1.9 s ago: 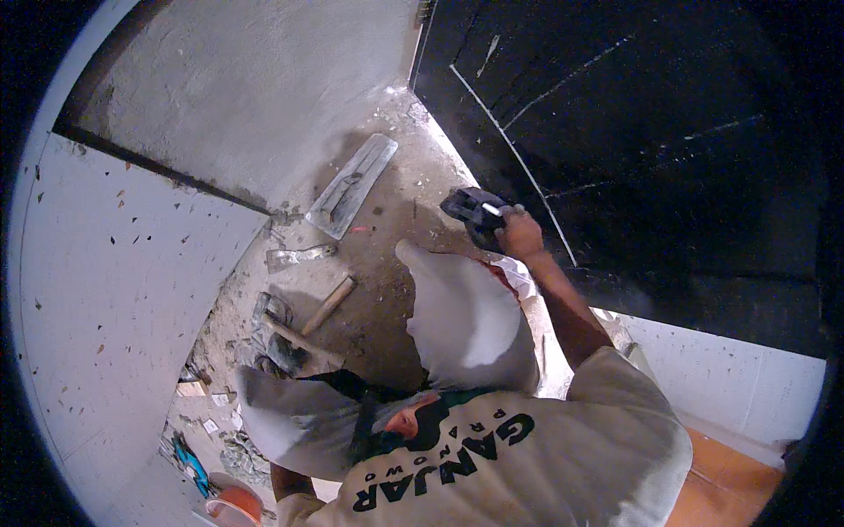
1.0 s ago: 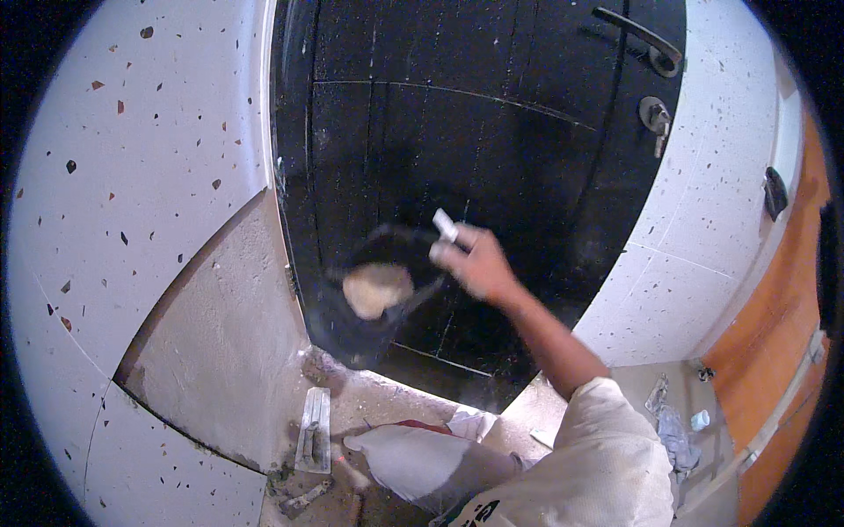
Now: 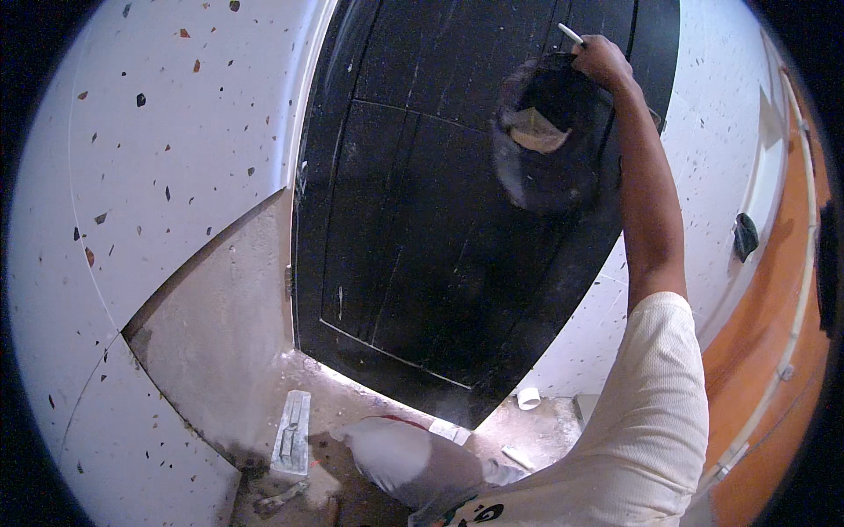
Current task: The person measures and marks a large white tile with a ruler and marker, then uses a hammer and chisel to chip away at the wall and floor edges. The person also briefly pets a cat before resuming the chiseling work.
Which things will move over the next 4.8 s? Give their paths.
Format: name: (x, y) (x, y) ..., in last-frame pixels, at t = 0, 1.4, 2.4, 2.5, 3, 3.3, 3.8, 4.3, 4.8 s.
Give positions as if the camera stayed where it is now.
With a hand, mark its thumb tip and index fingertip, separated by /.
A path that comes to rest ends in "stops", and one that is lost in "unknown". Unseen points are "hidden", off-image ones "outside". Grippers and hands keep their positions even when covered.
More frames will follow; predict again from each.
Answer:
black cap: (547, 134) (567, 228) hidden hidden hidden hidden hidden hidden hidden
marker with white cap: (574, 36) hidden (288, 472) (274, 454) (287, 432) (275, 443) (243, 455) (235, 444) (235, 456)
tape measure: hidden outside (296, 503) (259, 516) hidden hidden hidden (118, 295) (124, 313)
left hand: outside outside (319, 501)/(288, 487) (277, 514)/(251, 503) unknown
right hand: (577, 52)/(581, 48) (522, 194)/(513, 180) (302, 487)/(296, 489) (286, 463)/(286, 472) (273, 433)/(275, 436) (259, 451)/(258, 455) (247, 469)/(238, 458) (238, 455)/(234, 449) (240, 464)/(235, 458)

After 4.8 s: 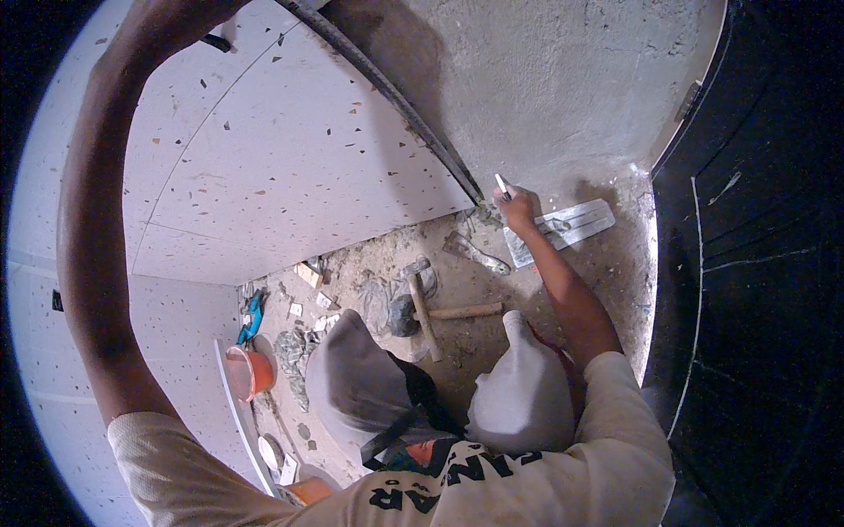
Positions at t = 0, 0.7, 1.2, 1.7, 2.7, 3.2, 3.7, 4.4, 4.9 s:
marker with white cap: (504, 188) (484, 191) (508, 182) (498, 184) (547, 202) (531, 202) (528, 198) (524, 200) (523, 203)
tape measure: (293, 7) outside outside outside outside outside outside outside outside
right hand: (499, 197)/(502, 190) (477, 194)/(485, 193) (490, 188)/(496, 185) (492, 190)/(496, 185) (550, 188)/(548, 193) (526, 197)/(530, 197) (519, 196)/(519, 193) stops

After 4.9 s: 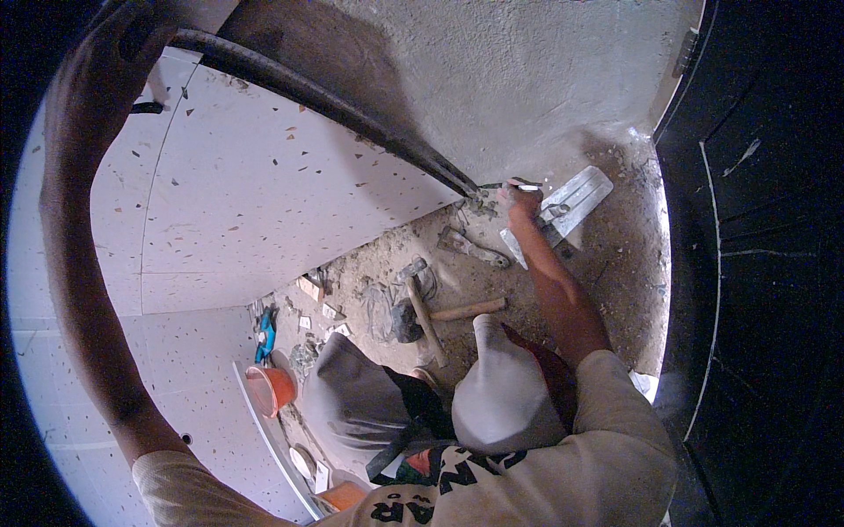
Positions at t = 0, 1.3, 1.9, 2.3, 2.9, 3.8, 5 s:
marker with white cap: (512, 187) (573, 202) (590, 197) (517, 261) (446, 291) (377, 318) (377, 318)
tape measure: (137, 36) (133, 305) (335, 379) (344, 381) stops
rectangular plastering trowel: (559, 215) (549, 222) (556, 215) (457, 288) (339, 322) (356, 313) (356, 313)
metal hammer with wooden handle: (423, 316) (423, 316) (423, 316) (423, 316) (423, 316) (435, 313) (558, 284)
left hand: (146, 38)/(142, 30) (151, 289)/(138, 279) (342, 371)/(337, 377) (314, 336)/(313, 337) (311, 329)/(311, 330) (311, 328)/(310, 317) (494, 202)/(501, 200)
right hand: (506, 183)/(508, 180) (564, 206)/(573, 196) (573, 195)/(585, 188) (499, 279)/(498, 268) (365, 318)/(357, 312) (422, 306)/(437, 289) (561, 296)/(564, 280)

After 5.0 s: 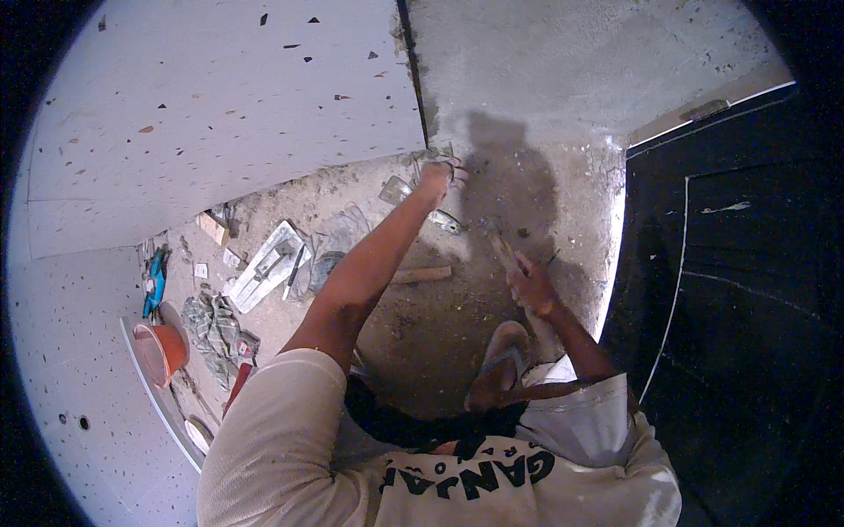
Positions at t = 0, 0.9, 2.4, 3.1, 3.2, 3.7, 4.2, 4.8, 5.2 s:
metal hammer with wooden handle: (509, 261) (508, 249) (500, 232) (496, 233) (501, 159) (505, 224) (498, 204) (490, 248) (492, 257)
right hand: (512, 274)/(512, 258) (508, 266)/(517, 240) (491, 253)/(499, 230) (493, 232)/(499, 212) (500, 202)/(509, 184) (499, 240)/(509, 220) (495, 234)/(505, 220) (496, 241)/(507, 224) (499, 245)/(511, 227)

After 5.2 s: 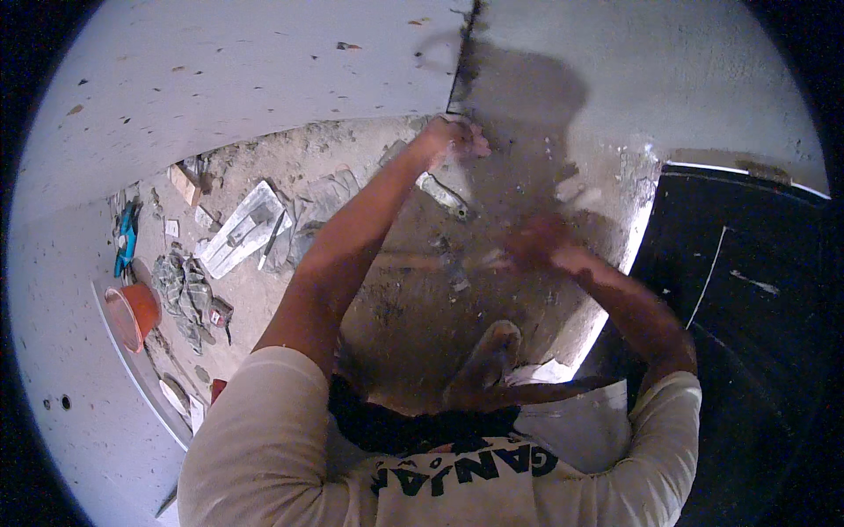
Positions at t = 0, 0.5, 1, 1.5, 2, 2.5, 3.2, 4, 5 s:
metal hammer with wooden handle: (501, 257) (516, 203) (507, 253) (513, 194) (512, 239) (518, 198) (514, 196) (520, 213) (540, 230)
left hand: (470, 131)/(477, 132) (472, 132)/(478, 131) (471, 130)/(478, 129) (471, 134)/(480, 130) (471, 129)/(478, 128) (468, 133)/(476, 130) (471, 134)/(478, 130) (475, 128)/(481, 127) (461, 131)/(459, 132)
right hand: (509, 242)/(525, 222) (509, 225)/(530, 207) (504, 249)/(521, 227) (509, 227)/(527, 209) (511, 240)/(519, 213) (514, 228)/(524, 204) (520, 223)/(535, 207) (514, 222)/(528, 195) (532, 243)/(542, 230)

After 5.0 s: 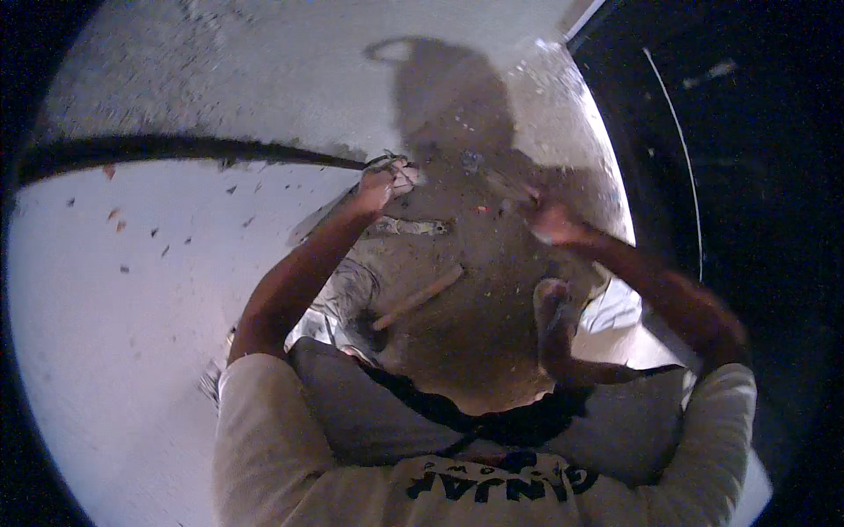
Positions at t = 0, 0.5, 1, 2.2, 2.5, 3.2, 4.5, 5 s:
metal hammer with wooden handle: (514, 192) (453, 268) (447, 256) (428, 263) (422, 261) (407, 251) (418, 269) (391, 251)
small thin metal chisel: (400, 169) (407, 162) (414, 161) (407, 160) (406, 159) (409, 157) (407, 157) (415, 158)
left hand: (401, 163)/(403, 163) (412, 155)/(422, 154) (411, 161)/(424, 155) (409, 155)/(419, 150) (409, 156)/(417, 149) (409, 156)/(418, 146) (412, 152)/(422, 146) (415, 157)/(425, 147)
right hand: (513, 209)/(518, 190) (454, 255)/(453, 247) (459, 249)/(448, 242) (461, 261)/(447, 246) (451, 259)/(437, 248) (430, 243)/(412, 239) (457, 259)/(439, 252) (432, 238)/(414, 229)

